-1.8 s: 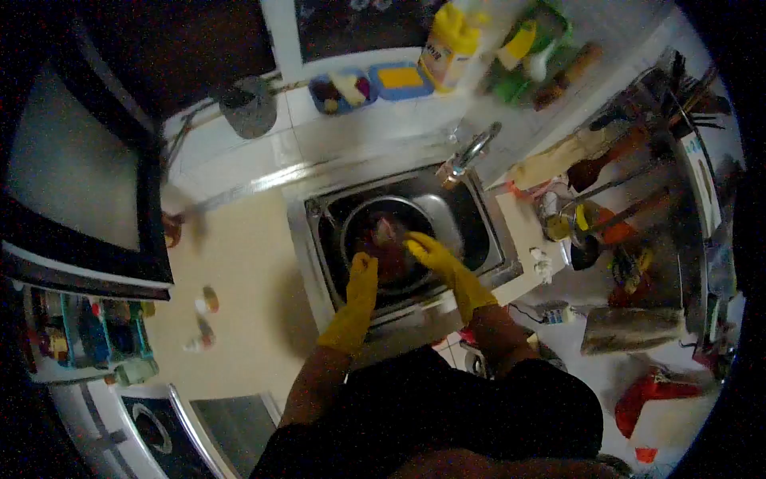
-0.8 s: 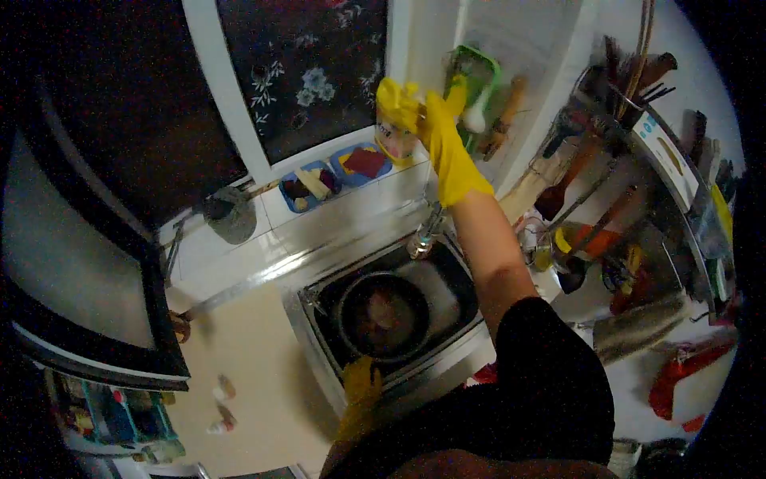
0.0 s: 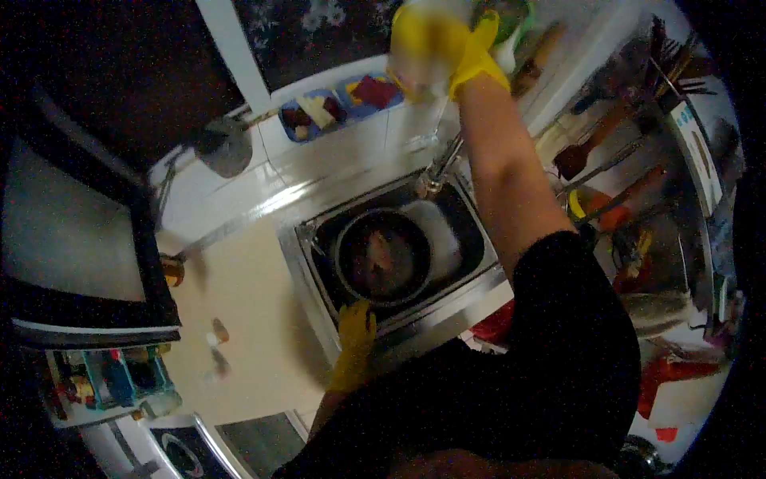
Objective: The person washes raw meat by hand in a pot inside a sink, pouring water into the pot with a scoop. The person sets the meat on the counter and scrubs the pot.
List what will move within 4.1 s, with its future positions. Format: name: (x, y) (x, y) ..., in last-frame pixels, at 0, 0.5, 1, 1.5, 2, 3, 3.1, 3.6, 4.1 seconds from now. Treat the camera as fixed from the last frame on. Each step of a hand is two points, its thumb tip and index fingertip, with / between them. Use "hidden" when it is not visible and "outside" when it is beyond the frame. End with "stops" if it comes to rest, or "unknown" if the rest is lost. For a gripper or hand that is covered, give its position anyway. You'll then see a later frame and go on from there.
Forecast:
piece of raw meat: (379, 251) (379, 251) (379, 251) (379, 251) (379, 254) (379, 259) (375, 254) (393, 261) (384, 256)
left hand: (370, 313)/(366, 303) (370, 316)/(366, 306) (377, 297)/(369, 284) (373, 279)/(376, 272) (370, 277)/(365, 267) (374, 247)/(386, 247) (381, 247)/(388, 247) (400, 240)/(392, 240) (385, 264)/(379, 252)
right hand: (428, 12)/(420, 15) (416, 16)/(404, 15) (362, 241)/(356, 240) (427, 238)/(405, 241) (431, 230)/(394, 232) (385, 226)/(387, 223) (386, 232)/(377, 233) (419, 236)/(402, 233) (455, 261)/(454, 252)

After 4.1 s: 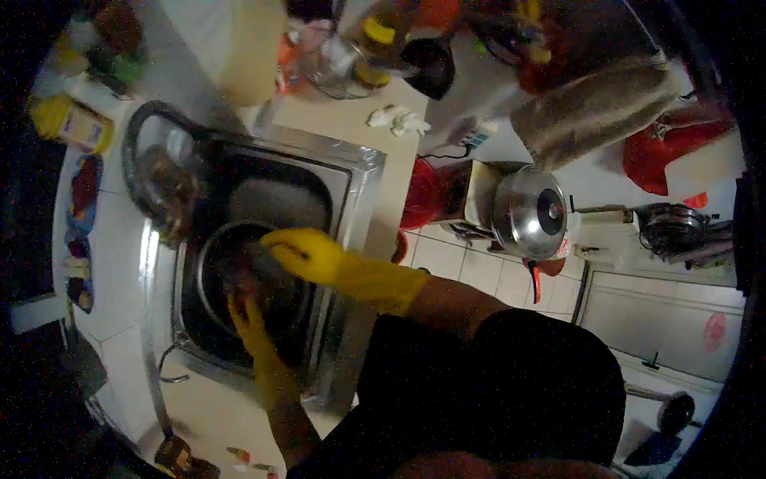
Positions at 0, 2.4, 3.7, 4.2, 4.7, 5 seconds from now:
piece of raw meat: (245, 291) (269, 274) (254, 272) (270, 280) (250, 274) (245, 276)
red plastic water scoop: hidden (415, 195) (294, 241) (257, 236) (241, 233) (255, 217)
left hand: (250, 303)/(237, 293) (296, 316)/(286, 310) (246, 279)/(239, 280) (285, 295)/(277, 290) (272, 278)/(259, 268) (246, 275)/(243, 274)
right hand: (284, 255)/(276, 243) (422, 206)/(412, 211) (340, 255)/(348, 265) (287, 238)/(300, 229) (298, 233)/(278, 220) (321, 236)/(304, 218)

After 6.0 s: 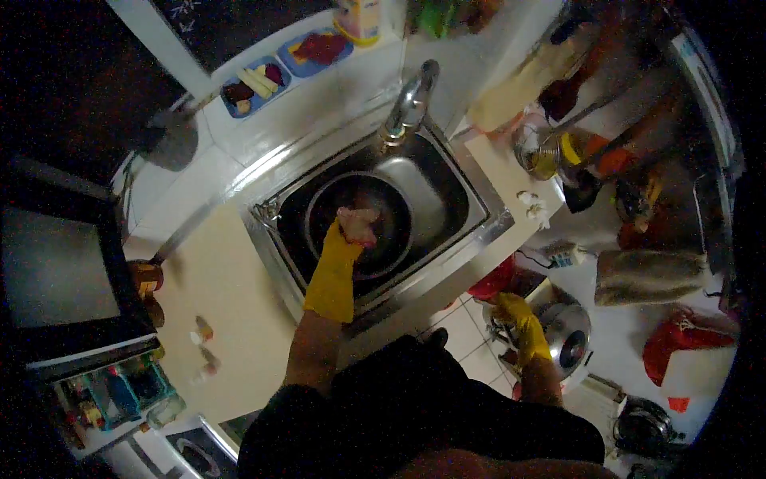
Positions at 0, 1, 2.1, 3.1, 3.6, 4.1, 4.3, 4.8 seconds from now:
piece of raw meat: (357, 225) (345, 242) (352, 240) (335, 240) (340, 243) (346, 232) (345, 227) (349, 222)
left hand: (354, 217)/(362, 217) (350, 225)/(363, 226) (338, 230)/(331, 235) (330, 235)/(345, 232) (331, 237)/(344, 233) (321, 227)/(338, 218) (325, 225)/(340, 217) (354, 233)/(341, 211)
right hand: (497, 291)/(492, 292) (337, 237)/(340, 228) (357, 221)/(361, 214) (332, 236)/(335, 234) (339, 233)/(338, 229) (354, 216)/(351, 204) (360, 231)/(347, 214) (372, 226)/(370, 221)

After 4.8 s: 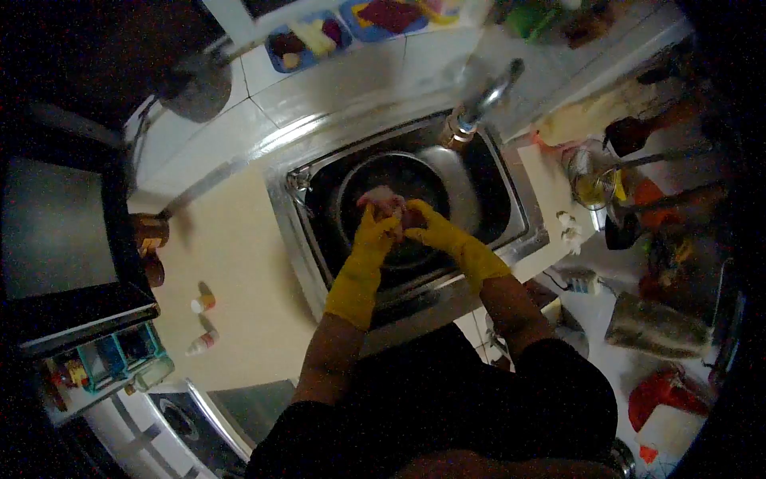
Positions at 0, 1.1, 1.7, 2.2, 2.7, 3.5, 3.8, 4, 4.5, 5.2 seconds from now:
piece of raw meat: (385, 207) (363, 206) (390, 218) (376, 181) (379, 202) (367, 201) (377, 202) (380, 201) (380, 193) (404, 186)
left hand: (391, 222)/(379, 194) (362, 196)/(364, 195) (375, 216)/(371, 218) (365, 181)/(368, 174) (377, 200)/(370, 197) (370, 194)/(379, 198) (374, 185)/(385, 190) (372, 185)/(384, 192) (362, 180)/(379, 188) (377, 184)/(386, 170)
right hand: (411, 218)/(410, 211) (364, 209)/(364, 200) (407, 218)/(410, 208) (391, 232)/(384, 226) (389, 187)/(397, 182) (362, 199)/(368, 193) (383, 180)/(390, 179) (377, 189)/(382, 183) (385, 180)/(390, 178) (437, 179)/(430, 159)

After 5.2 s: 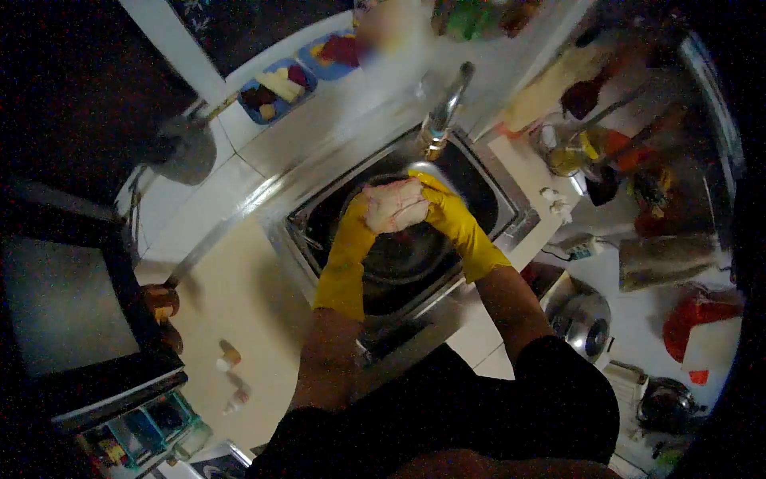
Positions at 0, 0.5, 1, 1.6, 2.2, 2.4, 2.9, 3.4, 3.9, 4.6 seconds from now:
piece of raw meat: (395, 205) (391, 212) (383, 206) (382, 215) (376, 225) (376, 215) (371, 173) (361, 182) (386, 216) (397, 220)
left hand: (370, 209)/(374, 195) (380, 219)/(368, 197) (377, 195)/(364, 182) (375, 222)/(382, 212) (385, 233)/(380, 225) (372, 217)/(367, 208) (351, 157)/(350, 146) (360, 179)/(364, 160) (394, 228)/(381, 203) (400, 209)/(398, 211)
right hand: (423, 190)/(413, 174) (424, 207)/(409, 181) (417, 199)/(396, 209) (382, 204)/(377, 184) outside outside outside (344, 140)/(334, 113) (372, 184)/(368, 178) (388, 205)/(393, 213)

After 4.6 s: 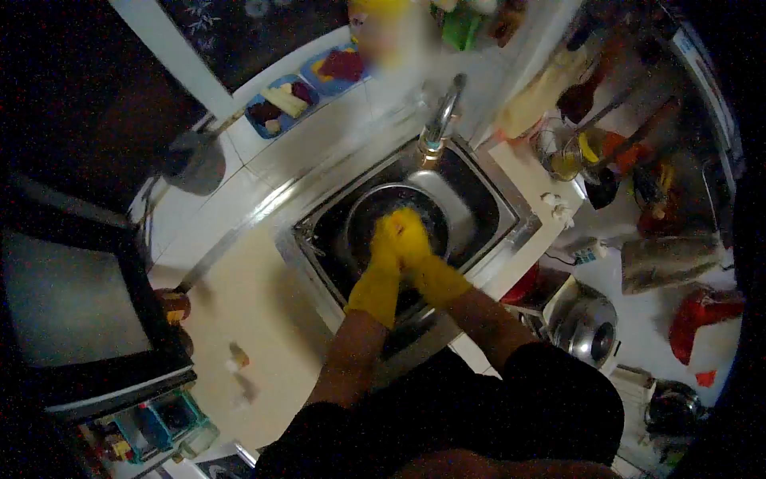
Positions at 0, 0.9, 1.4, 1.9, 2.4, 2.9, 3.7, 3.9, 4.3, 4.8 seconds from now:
left hand: (402, 217)/(400, 219) (413, 224)/(421, 211) (382, 217)/(396, 213) (386, 218)/(401, 222) (391, 220)/(401, 225) (390, 225)/(405, 224) (395, 232)/(390, 217) (382, 218)/(384, 210) (405, 217)/(395, 217) (376, 211)/(402, 207)
right hand: (389, 213)/(394, 221) (423, 192)/(417, 197) (387, 232)/(392, 228) (385, 218)/(390, 227) (390, 220)/(395, 228) (414, 191)/(413, 210) (416, 199)/(410, 197) (402, 208)/(402, 210) (390, 210)/(397, 207) (411, 180)/(406, 190)

